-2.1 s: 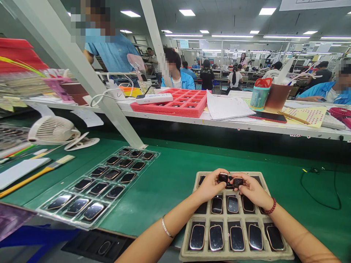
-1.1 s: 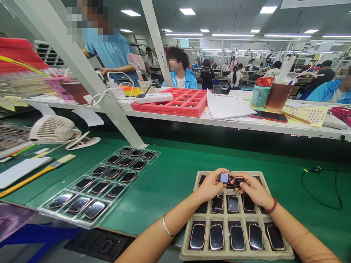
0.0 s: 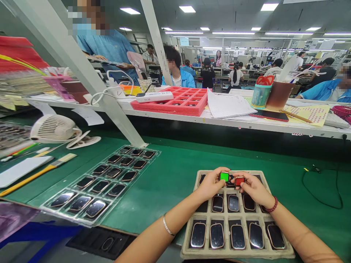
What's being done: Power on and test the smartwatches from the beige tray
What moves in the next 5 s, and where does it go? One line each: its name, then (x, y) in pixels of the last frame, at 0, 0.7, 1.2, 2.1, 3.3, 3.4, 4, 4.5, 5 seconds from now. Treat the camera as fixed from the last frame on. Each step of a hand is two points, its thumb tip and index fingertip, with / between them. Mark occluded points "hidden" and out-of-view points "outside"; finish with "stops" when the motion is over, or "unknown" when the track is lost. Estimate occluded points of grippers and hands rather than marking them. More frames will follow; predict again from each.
right hand: (240, 185)/(233, 175) (239, 185)/(233, 176) (240, 180)/(234, 179) (238, 184)/(235, 181) (237, 186)/(236, 183) (237, 187)/(236, 182) (239, 186)/(234, 176) (239, 187)/(236, 182) (240, 189)/(234, 180)

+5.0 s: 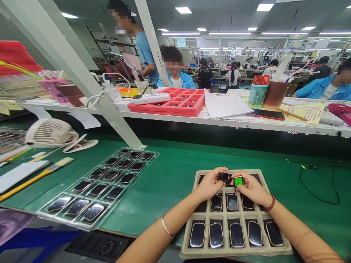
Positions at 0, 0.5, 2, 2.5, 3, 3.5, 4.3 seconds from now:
right hand: (238, 188)/(232, 179) (239, 187)/(231, 177) (237, 181)/(236, 173) (237, 182)/(235, 175) (237, 182)/(235, 176) stops

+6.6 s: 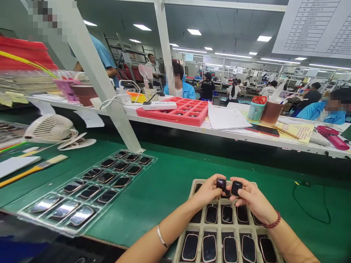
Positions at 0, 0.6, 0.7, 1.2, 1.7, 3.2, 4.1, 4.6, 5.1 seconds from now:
gold-rimmed smartwatch: (221, 185) (208, 195) (211, 192) (221, 183) (221, 186) (223, 187) (222, 183) (218, 183) (211, 193)
gold-rimmed smartwatch: (236, 188) (271, 220) (265, 212) (244, 184) (236, 187) (233, 189) (235, 186) (244, 182) (253, 188)
left hand: (225, 192)/(226, 180) (199, 218)/(214, 189) unknown
right hand: (237, 189)/(231, 181) (274, 235)/(253, 197) unknown

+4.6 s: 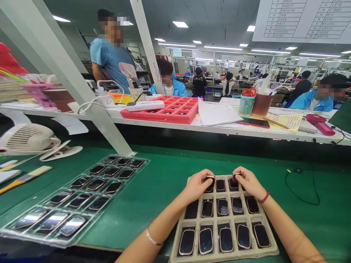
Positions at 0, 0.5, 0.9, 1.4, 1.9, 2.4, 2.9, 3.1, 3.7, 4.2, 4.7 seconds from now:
gold-rimmed smartwatch: (210, 179) (203, 189) (198, 198) (191, 210) stops
gold-rimmed smartwatch: (237, 175) (246, 180) stops
gold-rimmed smartwatch: (207, 208) (208, 209) (210, 205) (211, 176) (216, 177) (215, 180) (215, 182) (215, 182) (215, 182) (215, 182) (214, 179)
gold-rimmed smartwatch: (222, 207) (222, 207) (222, 188) (230, 179) stops
left hand: (212, 181)/(214, 180) (207, 207)/(208, 202) (211, 207)/(212, 205) (216, 178)/(217, 172) (217, 178)/(219, 170) (218, 185)/(220, 175) (217, 180)/(220, 177) (219, 183)/(221, 177) (219, 182)/(221, 180) (219, 183)/(221, 180) (218, 186)/(219, 175)
right hand: (235, 175)/(233, 176) (224, 204)/(225, 203) (224, 189)/(228, 186) (230, 177)/(228, 175) (230, 181)/(226, 174) (227, 183)/(224, 174) (229, 180)/(225, 179) (227, 182)/(224, 179) (227, 183)/(224, 181) (227, 183)/(224, 181) (226, 189)/(224, 178)

